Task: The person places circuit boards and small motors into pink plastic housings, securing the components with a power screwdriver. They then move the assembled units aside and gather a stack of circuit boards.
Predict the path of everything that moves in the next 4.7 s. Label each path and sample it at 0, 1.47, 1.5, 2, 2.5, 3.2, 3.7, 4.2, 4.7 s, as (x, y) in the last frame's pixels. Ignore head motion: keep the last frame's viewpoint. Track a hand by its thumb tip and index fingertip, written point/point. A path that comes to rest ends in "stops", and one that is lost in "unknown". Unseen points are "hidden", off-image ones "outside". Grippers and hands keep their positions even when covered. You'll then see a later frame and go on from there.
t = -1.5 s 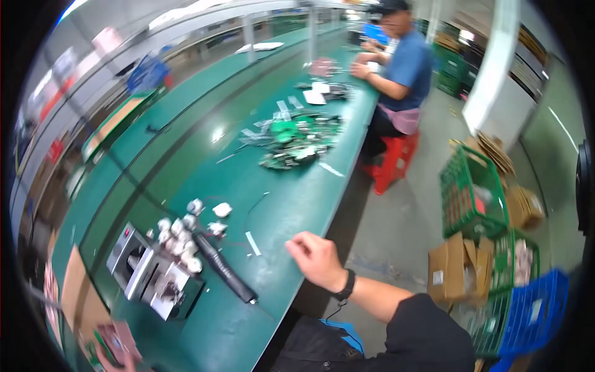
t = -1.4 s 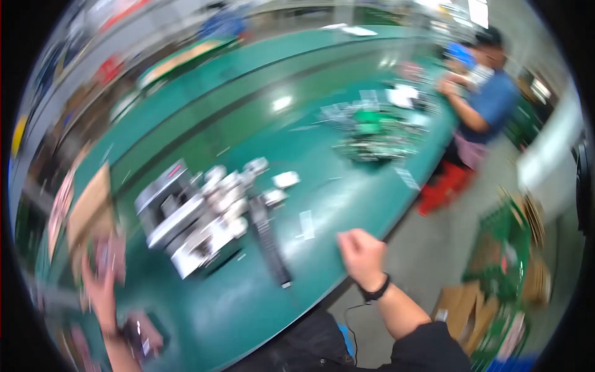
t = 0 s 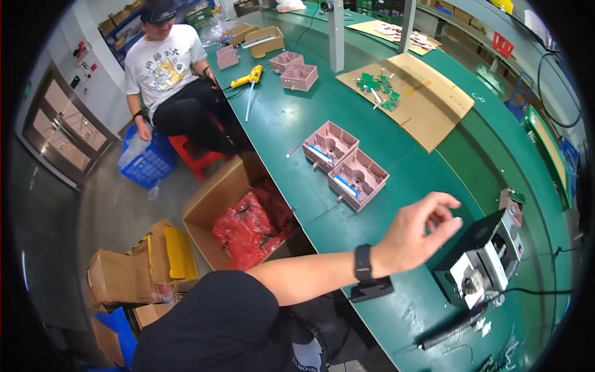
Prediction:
pink housing with blue battery: (330, 147) (377, 202) (379, 210) (391, 234) stops
pink housing with blue battery: (358, 179) (406, 238) (406, 247) (413, 271) stops
green circuit board with knob and wire: hidden hidden hidden hidden hidden (376, 155) (376, 124) (406, 140) (381, 286)
green circuit board with knob and wire: hidden hidden hidden hidden hidden (384, 174) (377, 148) stops
green circuit board with knob and wire: hidden hidden hidden hidden hidden (401, 175) (405, 187) stops
left hand: (458, 225)/(456, 207) (359, 201)/(365, 184) (362, 205)/(368, 188) (412, 129)/(411, 109) (396, 126)/(399, 106) (376, 155)/(380, 141) (375, 132)/(377, 128) (403, 131)/(416, 126) (372, 273)/(383, 271)
right hand: outside (402, 269)/(416, 264) (403, 277)/(415, 272) (393, 320)/(391, 324) (391, 320)/(386, 325) (397, 313)/(393, 316) (396, 314)/(392, 318) (414, 309)/(422, 308) (381, 287)/(403, 267)

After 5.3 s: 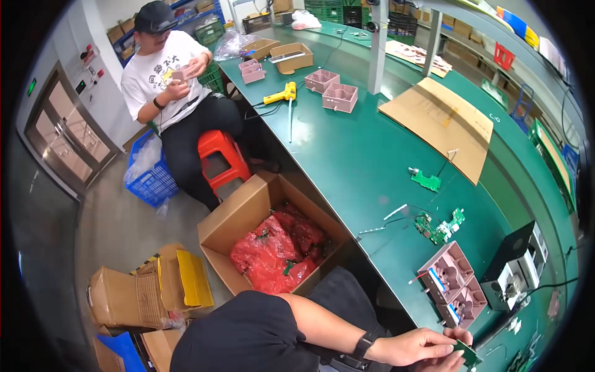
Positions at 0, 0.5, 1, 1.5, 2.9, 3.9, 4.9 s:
pink housing with blue battery: (447, 272) (447, 272) (458, 251) (456, 256) (469, 247) stops
pink housing with blue battery: (464, 301) (464, 301) (464, 301) (464, 301) (478, 287) (483, 308) hidden
green circuit board with knob and wire: (467, 353) (496, 359) (465, 354) outside outside (437, 344) hidden
left hand: (448, 352)/(461, 349) (452, 242)/(465, 206) (436, 264)/(472, 236) (430, 266)/(469, 239) (460, 286)/(506, 284) (446, 330)/(455, 319) outside
right hand: (465, 347)/(454, 333) (498, 356)/(493, 338) (466, 337)/(465, 322) (462, 361)/(463, 346) (461, 351)/(464, 344) (441, 348)/(449, 340) (492, 339)/(500, 326)

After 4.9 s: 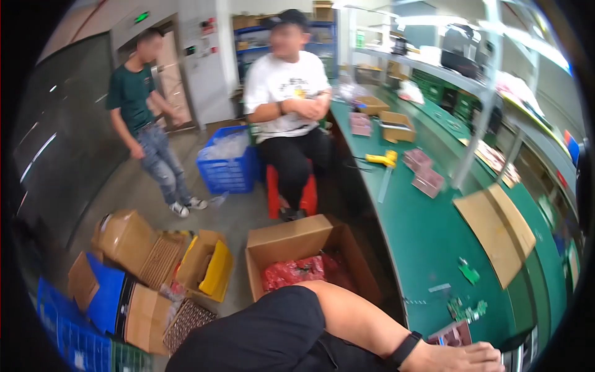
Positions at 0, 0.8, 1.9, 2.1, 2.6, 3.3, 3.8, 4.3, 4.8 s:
pink housing with blue battery: (450, 337) (450, 337) (459, 289) (450, 298) (451, 319) (452, 297) (452, 297) (449, 298) (446, 301)
pink housing with blue battery: hidden (468, 333) (463, 356) stops
green circuit board with knob and wire: hidden (437, 351) (457, 345) stops
left hand: outside (459, 343)/(474, 340) (431, 306)/(468, 273) (428, 318)/(466, 283) (432, 331)/(470, 296) (433, 327)/(450, 311) (425, 334)/(445, 319) (430, 319)/(442, 308) (428, 319)/(435, 314)
right hand: outside/(499, 365) (446, 358)/(440, 363) (448, 302)/(452, 298) (444, 316)/(447, 316) (451, 326)/(452, 325) (440, 325)/(440, 325) (433, 341)/(440, 331) (441, 326)/(447, 315) (439, 337)/(448, 320)

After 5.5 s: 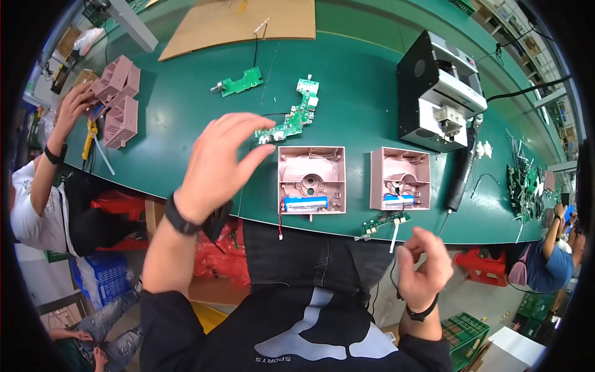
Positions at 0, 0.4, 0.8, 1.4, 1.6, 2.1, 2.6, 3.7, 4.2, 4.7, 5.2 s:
pink housing with blue battery: (311, 180) (311, 180) (311, 180) (311, 180) (311, 180) (312, 181) (319, 196) (295, 183) (320, 153) (342, 155) (323, 168)
pink housing with blue battery: (401, 179) (401, 179) (401, 179) (401, 179) (401, 179) (401, 179) (401, 179) (401, 179) (401, 179) (392, 165) (396, 173)
green circuit board with knob and wire: (279, 130) (275, 115) (234, 41) (366, 321) (382, 333) (347, 315) (278, 275) (283, 241) (308, 201) (324, 201) (324, 208)
left hand: (270, 146)/(269, 127) (277, 127)/(277, 112) (238, 54)/(236, 59) (321, 298)/(327, 253) (300, 211)/(302, 141) (301, 201)/(319, 148) (296, 228)/(319, 208) (278, 217)/(295, 207) (307, 184)/(321, 167) (322, 184)/(343, 173) (296, 209)/(323, 163)
right hand: (402, 249)/(417, 228) (404, 261)/(419, 248) (407, 269)/(421, 256) (354, 315)/(356, 299) (362, 326)/(367, 309) (337, 317)/(338, 292) (299, 279)/(304, 269) (310, 238)/(316, 235) (322, 243)/(331, 242) (421, 190)/(432, 177) (463, 149)/(468, 125)

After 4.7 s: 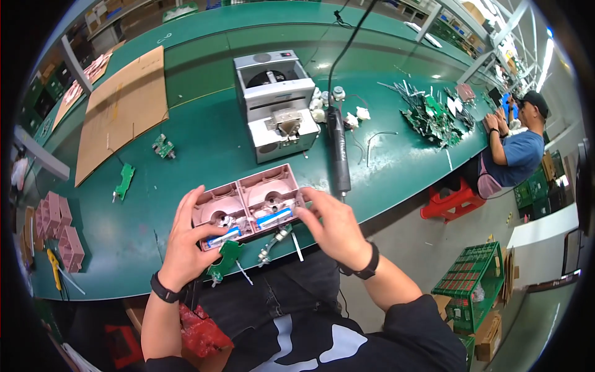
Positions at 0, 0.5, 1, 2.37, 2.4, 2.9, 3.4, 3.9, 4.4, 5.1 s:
pink housing with blue battery: (221, 215) (208, 236) (220, 227) stops
small round white and silver motor: hidden hidden (387, 68) (297, 229) (292, 222) (263, 216) (266, 224) (265, 214) (270, 203) (270, 203)
small round white and silver motor: hidden hidden hidden (276, 294) (274, 294) (262, 310) (261, 313) (252, 323) (236, 320) (231, 312)
left hand: (215, 248)/(223, 231) (204, 278)/(198, 235) (286, 344)/(278, 309) (301, 284)/(293, 269) (298, 285)/(290, 270) (271, 318)/(275, 300) (268, 321)/(270, 298) (256, 331)/(249, 312) (245, 327)/(231, 316) (227, 319)/(238, 295)
right hand: (299, 207)/(304, 188) (344, 133)/(336, 109) (375, 75)/(382, 65) (310, 243)/(303, 220) (307, 233)/(299, 210) (287, 218)/(270, 208) (306, 223)/(281, 219) (291, 220)/(266, 215) (267, 319)/(257, 309) (250, 314)/(241, 307)

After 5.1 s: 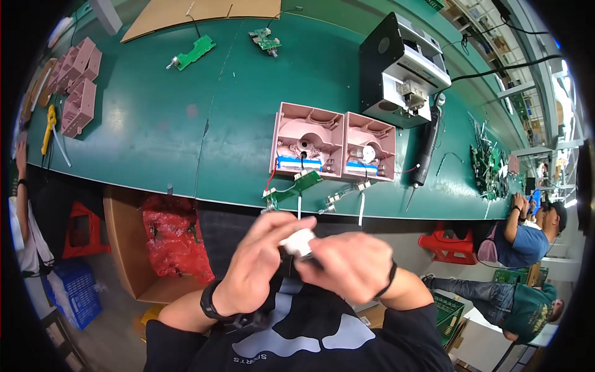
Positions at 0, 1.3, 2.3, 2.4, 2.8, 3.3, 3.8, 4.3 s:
pink housing with blue battery: (308, 139) (308, 139) (299, 131) (306, 129) (307, 127) (305, 132) stops
small round white and silver motor: (297, 243) (308, 147) (297, 139) (303, 136) (304, 134) (303, 138) (304, 138) (307, 143)
black power screwdriver: (427, 147) (427, 147) (454, 145) (469, 152) (482, 144) (494, 71) (496, 134) (487, 118)
left hand: (288, 251)/(308, 224) (286, 224)/(301, 187) (302, 131)/(307, 98) (308, 130)/(316, 98) (308, 127)/(315, 94) (305, 133)/(313, 99) (310, 133)/(316, 98) (314, 137)/(325, 120)
right hand: (305, 253)/(312, 241) (349, 172)/(325, 152) (457, 124)/(462, 118) (476, 137)/(480, 131) (488, 125)/(489, 121) (496, 42)/(488, 45) (520, 128)/(498, 107) (560, 150)/(521, 88)

